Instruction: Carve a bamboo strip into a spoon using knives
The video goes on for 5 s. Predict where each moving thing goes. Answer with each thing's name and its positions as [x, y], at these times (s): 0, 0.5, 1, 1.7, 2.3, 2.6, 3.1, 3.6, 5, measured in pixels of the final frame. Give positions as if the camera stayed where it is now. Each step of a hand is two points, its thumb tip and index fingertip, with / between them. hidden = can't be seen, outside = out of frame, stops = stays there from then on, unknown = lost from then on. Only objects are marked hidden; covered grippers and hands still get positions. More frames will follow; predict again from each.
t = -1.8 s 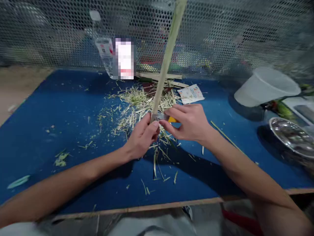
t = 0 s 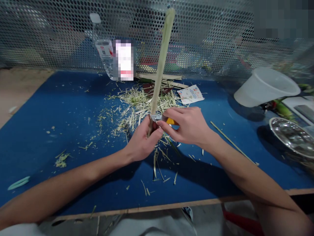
long bamboo strip with spoon-shaped end: [160, 73] [164, 74] [167, 95] [147, 103] [126, 111] [127, 109] [126, 116] [120, 119] [109, 124]
yellow utility knife: [171, 121] [171, 117] [199, 98] [194, 97] [183, 105] [185, 104] [180, 108] [167, 112] [164, 117]
left hand: [162, 128]/[157, 129] [160, 120]/[157, 124] [154, 114]/[149, 118] [142, 112]/[133, 116] [147, 111]/[145, 113] [147, 111]/[145, 113] [151, 116]/[147, 118] [150, 113]/[145, 119] [155, 114]/[150, 117]
right hand: [159, 124]/[165, 122] [160, 120]/[167, 118] [196, 81]/[195, 74] [189, 84]/[188, 90] [170, 101]/[170, 105] [173, 100]/[172, 102] [166, 106]/[165, 109] [161, 115]/[160, 111] [168, 123]/[164, 118]

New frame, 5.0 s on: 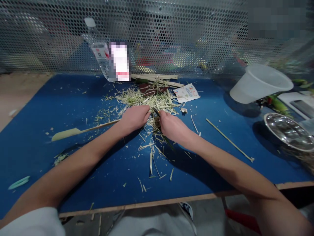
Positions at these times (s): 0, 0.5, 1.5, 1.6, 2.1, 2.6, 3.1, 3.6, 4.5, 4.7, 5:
long bamboo strip with spoon-shaped end: [105, 125] [108, 126] [111, 128] [113, 126] [103, 127] [103, 123] [105, 126] [104, 127] [107, 124] stops
yellow utility knife: [160, 116] [159, 116] [166, 112] [166, 113] [160, 118] stops
right hand: [164, 122]/[160, 117] [164, 120]/[160, 116] [167, 115]/[164, 113] [165, 118]/[164, 114] [161, 125]/[156, 113] [160, 126]/[157, 114] [160, 125]/[156, 115] [158, 123]/[155, 117] [163, 126]/[159, 113] [161, 124]/[157, 112] [165, 128]/[158, 113]

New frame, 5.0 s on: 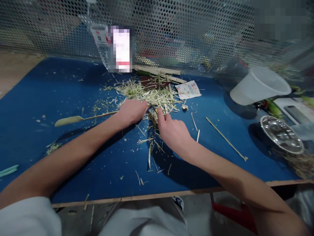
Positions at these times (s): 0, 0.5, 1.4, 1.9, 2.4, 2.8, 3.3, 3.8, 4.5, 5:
long bamboo strip with spoon-shaped end: [104, 115] [104, 115] [101, 109] [117, 105] [129, 103] [126, 100] [123, 107] [117, 102] [114, 99] [118, 102]
yellow utility knife: [158, 113] [157, 113] [174, 99] [165, 96] [172, 101] [173, 98] [174, 94] [171, 79] [190, 58] [170, 87]
left hand: [148, 109]/[143, 108] [147, 108]/[142, 108] [145, 98]/[139, 101] [154, 94]/[150, 99] [160, 94]/[160, 96] [164, 95]/[153, 98] [165, 86]/[157, 93] [160, 67]/[148, 82] [148, 70]/[138, 84] [154, 80]/[152, 88]
right hand: [165, 123]/[159, 108] [165, 123]/[159, 108] [175, 99]/[170, 99] [159, 98]/[159, 92] [162, 101]/[160, 97] [161, 100]/[165, 99] [163, 94]/[171, 97] [159, 78]/[168, 79] [183, 54]/[183, 65] [158, 85]/[158, 85]

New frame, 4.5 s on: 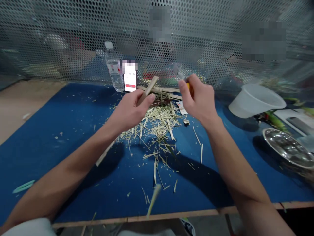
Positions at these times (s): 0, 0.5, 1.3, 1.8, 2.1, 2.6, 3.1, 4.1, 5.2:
long bamboo strip with spoon-shaped end: [128, 119] [132, 123] [136, 122] [135, 123] [131, 129] [128, 133] [126, 137] [132, 130] [128, 140]
yellow utility knife: [188, 86] [174, 108] [173, 114] [172, 111] [171, 110] [169, 109] [170, 105] [173, 113] [169, 109]
left hand: [156, 97]/[147, 107] [161, 105]/[158, 110] [171, 118]/[155, 116] [171, 114]/[157, 115] [170, 111]/[159, 114] [169, 108]/[160, 114] [166, 106]/[157, 115] [169, 116]/[157, 117] [166, 110]/[152, 119]
right hand: [182, 84]/[183, 90] [163, 108]/[163, 107] [162, 114]/[168, 116] [161, 111]/[166, 112] [161, 108]/[166, 109] [158, 108]/[165, 109] [160, 102]/[169, 107] [163, 113]/[171, 117] [161, 109]/[165, 110]

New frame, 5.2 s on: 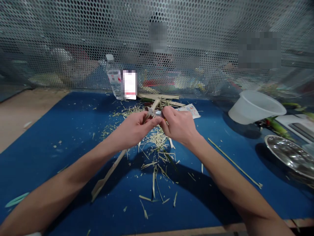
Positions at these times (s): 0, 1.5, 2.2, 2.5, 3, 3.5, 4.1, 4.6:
long bamboo strip with spoon-shaped end: [125, 151] [127, 148] [126, 143] [122, 152] [121, 153] [123, 148] [135, 134] [128, 141]
yellow utility knife: [167, 118] [174, 110] [169, 122] [168, 119] [194, 99] [169, 117] [171, 121] [172, 122]
left hand: [163, 120]/[149, 129] [155, 110]/[154, 117] [167, 126]/[156, 128] [164, 120]/[152, 129] [161, 120]/[147, 128] [154, 115]/[151, 124] [163, 122]/[150, 127] [166, 129]/[153, 125]
right hand: [159, 118]/[163, 118] [169, 108]/[171, 116] [160, 125]/[162, 122] [159, 121]/[163, 119] [183, 94]/[189, 102] [158, 117]/[167, 122] [160, 123]/[171, 128] [161, 128]/[169, 129]

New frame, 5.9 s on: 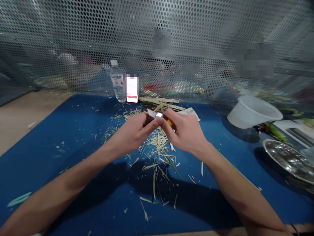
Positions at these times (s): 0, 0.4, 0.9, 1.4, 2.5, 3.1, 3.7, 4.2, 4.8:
long bamboo strip with spoon-shaped end: [132, 138] [130, 134] [130, 134] [131, 133] [124, 141] [126, 138] [128, 140] [129, 142] [126, 140]
left hand: [164, 119]/[151, 131] [162, 119]/[151, 130] [160, 121]/[148, 130] [159, 121]/[147, 129] [155, 117]/[153, 127] [165, 127]/[151, 133] [160, 130]/[145, 132] [166, 130]/[149, 133] [158, 119]/[143, 129]
right hand: [158, 122]/[166, 126] [158, 120]/[165, 123] [158, 120]/[163, 124] [158, 120]/[162, 123] [159, 124]/[163, 126] [159, 128]/[163, 126] [161, 124]/[169, 128] [158, 130]/[166, 132] [157, 120]/[166, 125]

